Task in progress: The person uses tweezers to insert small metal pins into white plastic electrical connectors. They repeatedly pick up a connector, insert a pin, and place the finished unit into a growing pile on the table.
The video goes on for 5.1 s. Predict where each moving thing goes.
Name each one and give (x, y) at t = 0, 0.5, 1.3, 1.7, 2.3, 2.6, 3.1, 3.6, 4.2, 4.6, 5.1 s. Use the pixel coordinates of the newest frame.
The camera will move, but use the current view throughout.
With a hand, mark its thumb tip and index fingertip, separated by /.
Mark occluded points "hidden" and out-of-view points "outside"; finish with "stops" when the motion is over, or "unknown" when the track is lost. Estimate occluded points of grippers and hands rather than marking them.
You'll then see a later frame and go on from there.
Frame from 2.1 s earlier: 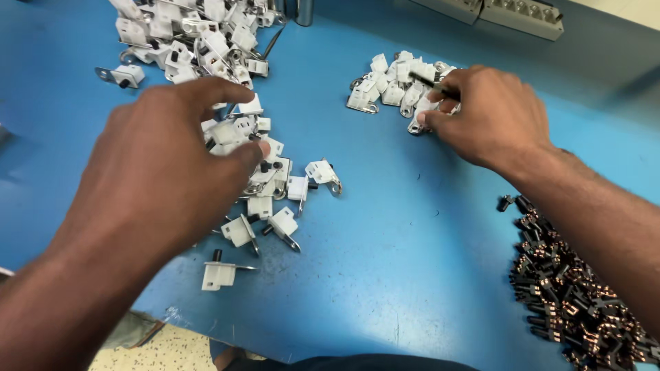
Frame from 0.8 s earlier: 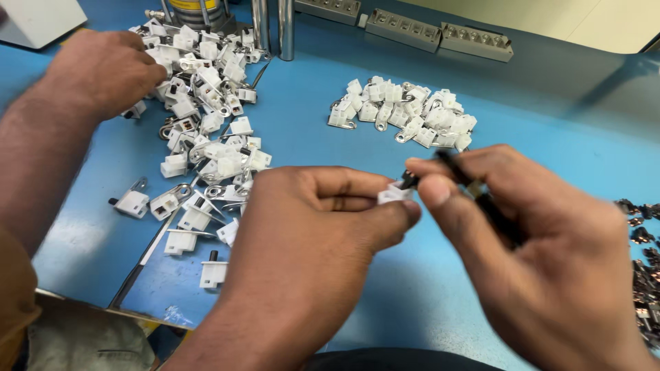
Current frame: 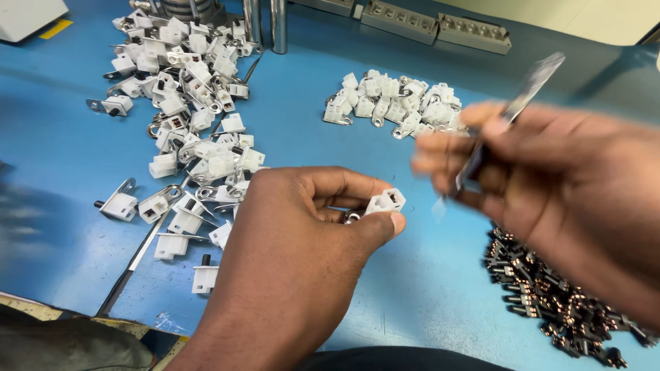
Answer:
black tweezers: (495, 132) (461, 120) (387, 138) (530, 171) (556, 147) (476, 168) (496, 122) (488, 216) (490, 102) (412, 112) (371, 137)
white plastic connector: (384, 204) (397, 211) hidden hidden hidden hidden hidden hidden hidden hidden hidden
white plastic connector: hidden hidden (338, 181) (381, 235) (410, 229) (410, 219) (411, 211) (404, 224) (402, 215) (289, 178) hidden
white plastic connector: hidden hidden (336, 113) (336, 113) (336, 113) (336, 113) (336, 113) (336, 113) (336, 113) (336, 113) (334, 147)
small black and copper pin: hidden hidden hidden hidden (511, 173) (454, 189) (444, 166) (414, 224) (407, 210) hidden hidden
left hand: (401, 216)/(389, 201) (396, 231)/(382, 223) (348, 204)/(332, 185) (401, 264)/(393, 248) (437, 251)/(418, 241) (437, 242)/(423, 233) (433, 232)/(421, 227) (428, 243)/(415, 236) (429, 240)/(403, 236) (299, 199)/(290, 192) (334, 174)/(306, 170)
right hand: (487, 117)/(457, 134) (403, 132)/(385, 128) (372, 181)/(373, 178) (512, 196)/(509, 185) (522, 177)/(525, 178) (455, 185)/(457, 173) (460, 152)/(448, 160) (438, 233)/(429, 216) (449, 133)/(429, 135) (395, 123)/(378, 123) (352, 171)/(341, 141)

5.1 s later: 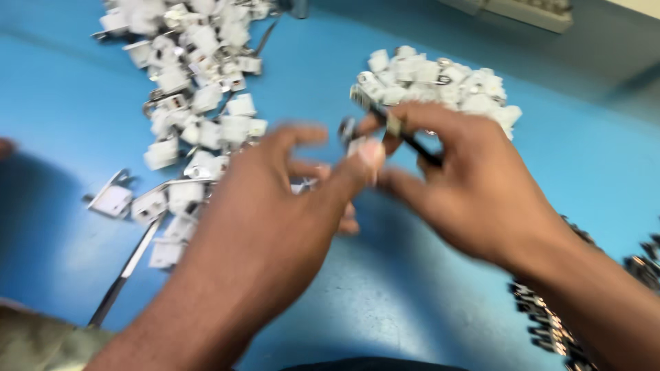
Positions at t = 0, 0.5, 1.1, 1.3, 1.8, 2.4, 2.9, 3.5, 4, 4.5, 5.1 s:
black tweezers: (402, 134) (553, 178) (466, 176) (525, 164) (576, 268) (617, 127) (550, 148) (436, 54) (487, 220) (610, 177) (582, 145)
white plastic connector: (358, 142) (423, 276) (409, 273) (417, 263) (438, 241) (437, 235) (402, 231) hidden hidden hidden hidden
white plastic connector: hidden hidden hidden hidden hidden hidden hidden (386, 85) (403, 240) (415, 223) (415, 223)
small black and copper pin: hidden hidden (449, 189) (473, 187) (462, 248) (453, 227) hidden hidden hidden hidden hidden
small black and copper pin: hidden hidden (464, 228) (464, 228) (464, 228) (464, 228) (464, 228) (464, 228) (460, 229) (441, 193) (433, 218)
left hand: (356, 176)/(323, 163) (424, 293)/(408, 274) (427, 300)/(412, 283) (439, 291)/(420, 271) (467, 270)/(452, 260) (455, 268)/(436, 253) (431, 242)/(407, 231) (265, 143)/(242, 58) (429, 269)/(402, 235) (438, 252)/(407, 228) (431, 251)/(407, 222)
right hand: (376, 172)/(366, 135) (531, 195)/(517, 183) (444, 200)/(446, 180) (474, 180)/(472, 177) (502, 259)/(480, 238) outside/(603, 104) (484, 145)/(464, 141) (389, 100)/(399, 97) (468, 239)/(454, 217) (473, 198)/(458, 177) (493, 176)/(474, 156)

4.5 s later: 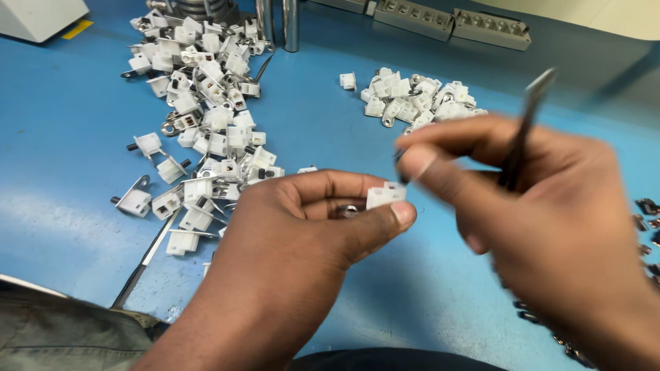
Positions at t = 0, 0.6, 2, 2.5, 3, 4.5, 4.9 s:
black tweezers: (521, 139) (506, 121) (497, 93) (497, 99) (460, 113) (531, 174) (544, 190)
white plastic connector: (385, 197) (386, 199) (399, 187) (402, 183) (346, 194) hidden hidden
white plastic connector: hidden hidden hidden hidden hidden (392, 242) (406, 216)
small black and copper pin: (401, 168) (400, 192) (418, 181) hidden hidden hidden hidden
left hand: (401, 213)/(381, 206) (399, 217)/(382, 202) (420, 205)/(403, 195) (425, 199)/(417, 191) (367, 201)/(354, 187) (424, 262)/(392, 252) (440, 244)/(405, 235)
right hand: (425, 168)/(415, 156) (443, 153)/(430, 142) (549, 14)/(497, 35) (535, 46)/(475, 71) (446, 51)/(443, 25) (495, 199)/(501, 197) (454, 198)/(448, 185)

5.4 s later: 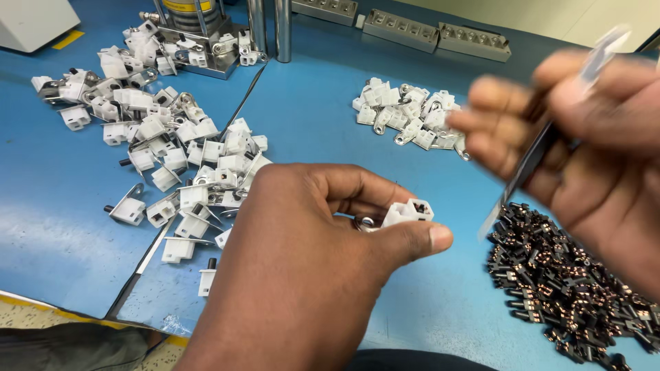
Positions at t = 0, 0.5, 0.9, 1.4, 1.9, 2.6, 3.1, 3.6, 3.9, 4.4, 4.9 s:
black tweezers: (547, 139) (534, 158) (450, 121) (429, 121) (473, 203) (485, 196) (503, 189) (503, 280) (556, 147) (510, 168) (435, 137)
white plastic connector: (405, 214) (399, 221) (237, 130) hidden hidden hidden hidden hidden hidden hidden hidden
white plastic connector: hidden hidden hidden (416, 135) (365, 230) (384, 272) (408, 264) (390, 269) (409, 260) (407, 264) hidden
small black and copper pin: hidden hidden hidden hidden hidden hidden (452, 217) (411, 272) (426, 256) hidden hidden
left hand: (441, 236)/(404, 229) (438, 240)/(414, 223) (251, 148)/(244, 115) (284, 153)/(271, 111) (391, 246)/(378, 233) (416, 299)/(398, 280) (434, 294)/(418, 287) (431, 289)/(420, 278) (447, 288)/(420, 271) (451, 275)/(439, 246) (256, 172)/(245, 125)
right hand: (563, 93)/(535, 76) (475, 124)/(420, 136) (425, 137)/(434, 130) (406, 144)/(430, 118) (429, 226)/(443, 223) (468, 222)/(476, 217) (443, 207)/(440, 197) (468, 268)/(439, 249) (578, 96)/(548, 87) (485, 194)/(472, 182) (423, 151)/(432, 142)

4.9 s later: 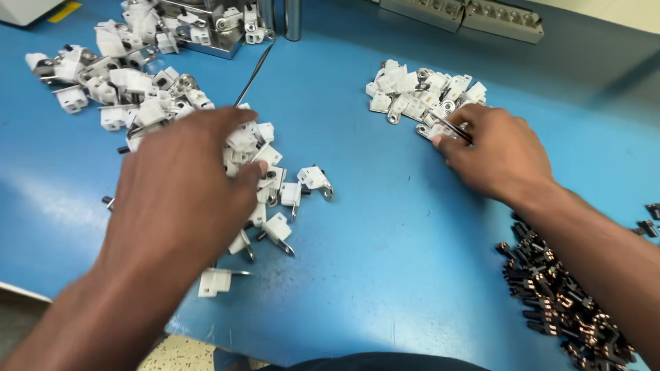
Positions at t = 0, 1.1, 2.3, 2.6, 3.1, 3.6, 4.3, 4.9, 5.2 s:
black tweezers: (454, 128) (532, 178) (553, 112) (546, 119) (518, 103) (488, 172) (514, 234) (523, 255) (547, 203)
white plastic connector: (441, 130) (407, 252) (403, 230) (408, 227) (298, 169) hidden hidden hidden hidden
white plastic connector: hidden hidden hidden hidden (474, 124) (433, 201) (386, 296) (388, 318) (430, 313)
small black and copper pin: hidden (443, 217) (424, 225) hidden hidden hidden hidden hidden hidden
left hand: (261, 163)/(250, 112) (442, 281)/(404, 259) (440, 257)/(406, 241) (439, 254)/(404, 238) (309, 198)/(300, 174) (427, 247)/(396, 171) (413, 332)/(396, 302) (421, 359)/(391, 325) (472, 356)/(422, 327)
right hand: (440, 143)/(450, 132) (474, 219)/(466, 195) (528, 111)/(505, 96) (505, 134)/(496, 120) (487, 114)/(492, 110) (454, 201)/(452, 204) (502, 261)/(514, 259) (507, 285)/(508, 268) (489, 241)/(485, 225)

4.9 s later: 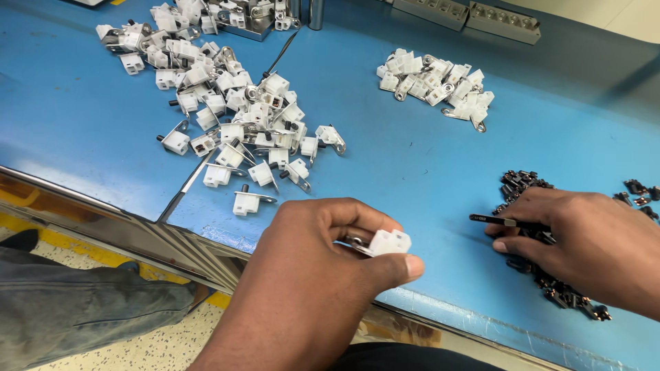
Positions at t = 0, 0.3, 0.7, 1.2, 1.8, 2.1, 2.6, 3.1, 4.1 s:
black tweezers: (513, 223) (528, 160) (532, 173) (558, 106) (542, 110) (482, 103) (471, 183) (532, 216) (488, 135)
white plastic connector: (389, 243) (423, 231) (433, 203) (420, 198) (384, 183) (268, 87) hidden hidden hidden
white plastic connector: hidden hidden hidden hidden hidden (468, 114) (420, 203) (412, 216) (413, 173)
small black and copper pin: hidden (466, 200) (455, 197) (436, 193) hidden hidden hidden hidden hidden
left hand: (414, 269)/(391, 254) (454, 255)/(417, 249) (454, 220)/(401, 239) (446, 221)/(415, 212) (401, 201)/(385, 188) (287, 100)/(274, 53) (436, 205)/(416, 181) (424, 223)/(409, 233) (424, 181)/(414, 185)
right hand: (497, 247)/(499, 236) (478, 192)/(476, 185) (468, 189)/(469, 179) (584, 80)/(554, 78) (543, 93)/(526, 84) (464, 122)/(485, 112) (456, 205)/(457, 197) (524, 250)/(531, 243) (472, 123)/(448, 129)

